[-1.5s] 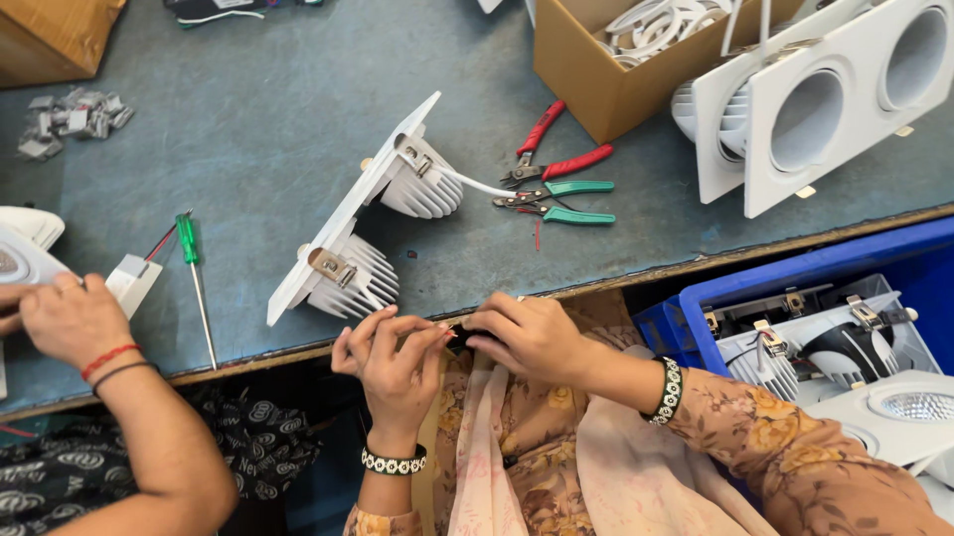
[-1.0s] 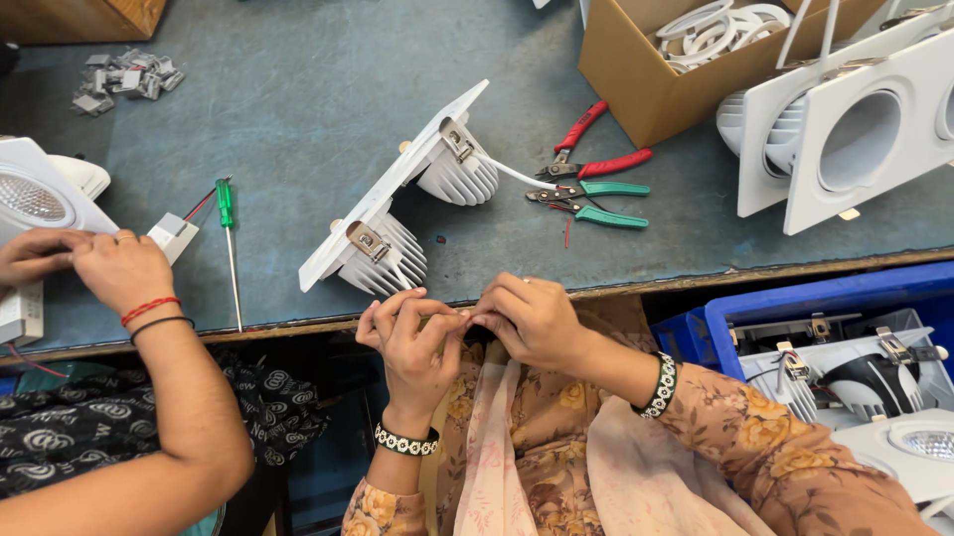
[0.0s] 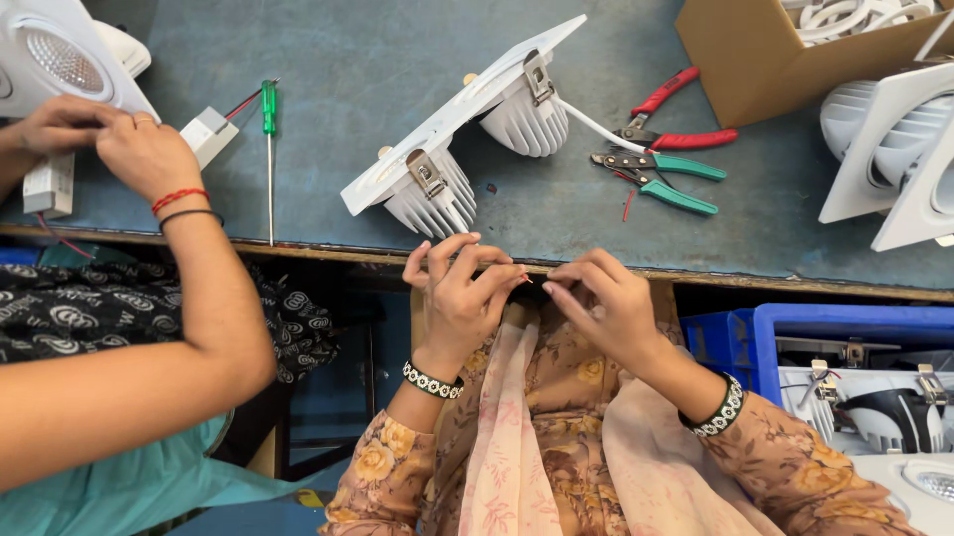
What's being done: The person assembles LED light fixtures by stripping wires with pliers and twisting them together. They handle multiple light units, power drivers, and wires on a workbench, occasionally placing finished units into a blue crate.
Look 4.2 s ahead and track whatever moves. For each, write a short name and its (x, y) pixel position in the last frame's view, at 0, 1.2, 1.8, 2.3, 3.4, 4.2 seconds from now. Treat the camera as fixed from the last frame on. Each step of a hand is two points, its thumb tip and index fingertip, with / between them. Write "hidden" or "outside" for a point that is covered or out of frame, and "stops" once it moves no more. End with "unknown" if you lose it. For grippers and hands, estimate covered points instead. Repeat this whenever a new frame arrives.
white twin downlight fixture: (470, 131) (470, 131) (458, 105) outside outside outside
red-handled cutters: (666, 122) (666, 122) (666, 122) (666, 122) (517, 118) (460, 137)
green-handled wire stripper: (659, 176) (659, 176) (659, 176) (659, 176) (534, 163) (489, 173)
left hand: (518, 275)/(516, 275) (525, 277)/(527, 277) (413, 115)/(415, 113) (341, 8)/outside (528, 182)/(529, 154) (473, 205)/(451, 179)
right hand: (549, 289)/(556, 281) (548, 317)/(551, 328) (568, 312)/(567, 318) (543, 328)/(543, 334) (526, 352)/(530, 340) (521, 346)/(521, 330)

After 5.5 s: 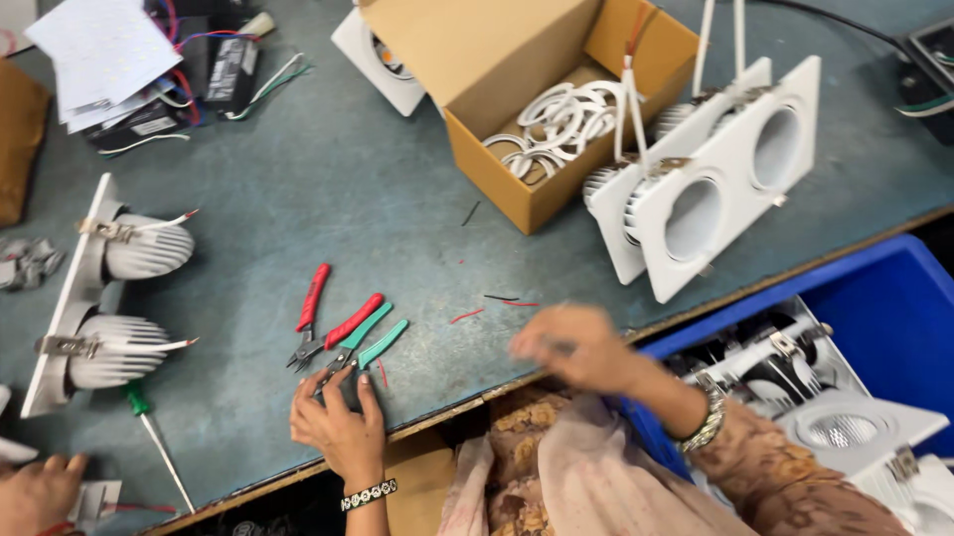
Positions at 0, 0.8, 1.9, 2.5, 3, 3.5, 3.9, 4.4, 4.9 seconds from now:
white twin downlight fixture: hidden hidden (419, 27) (338, 166) (331, 222) stops
white twin downlight fixture: (380, 60) (380, 60) (380, 60) (380, 60) (493, 84) (431, 220) (420, 304) stops
left hand: (363, 379)/(346, 372) (364, 382)/(348, 375) (372, 395)/(351, 385) (371, 395)/(349, 388) (374, 387)/(336, 377) (365, 374)/(330, 364) (376, 383)/(346, 372) (369, 388)/(341, 375) (332, 443)/(307, 435)
right hand: (530, 356)/(524, 352) (486, 272)/(486, 219) (383, 101)/(408, 45) (326, 242)/(329, 196) (472, 132)/(492, 111) (459, 306)/(462, 273) (554, 325)/(566, 299) (528, 338)/(540, 313) (514, 319)/(519, 309)

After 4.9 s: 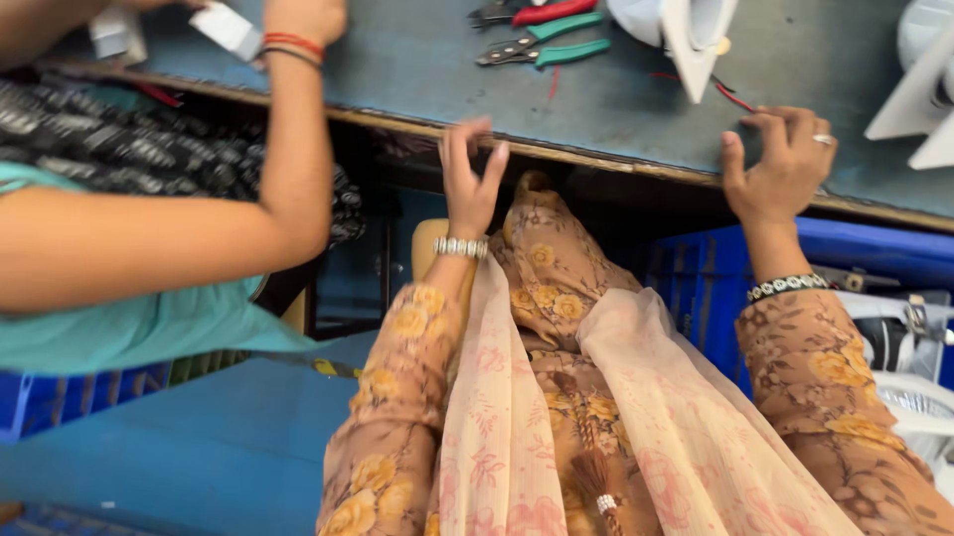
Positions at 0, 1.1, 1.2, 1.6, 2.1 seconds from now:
left hand: (500, 155)/(482, 133) (403, 366)/(396, 370) (407, 365)/(390, 370) (422, 390)/(398, 392) (346, 299)/(332, 298)
right hand: (737, 148)/(749, 141) (555, 305)/(553, 289) (549, 295)/(548, 279) (524, 283)/(523, 270) (390, 161)/(392, 146)

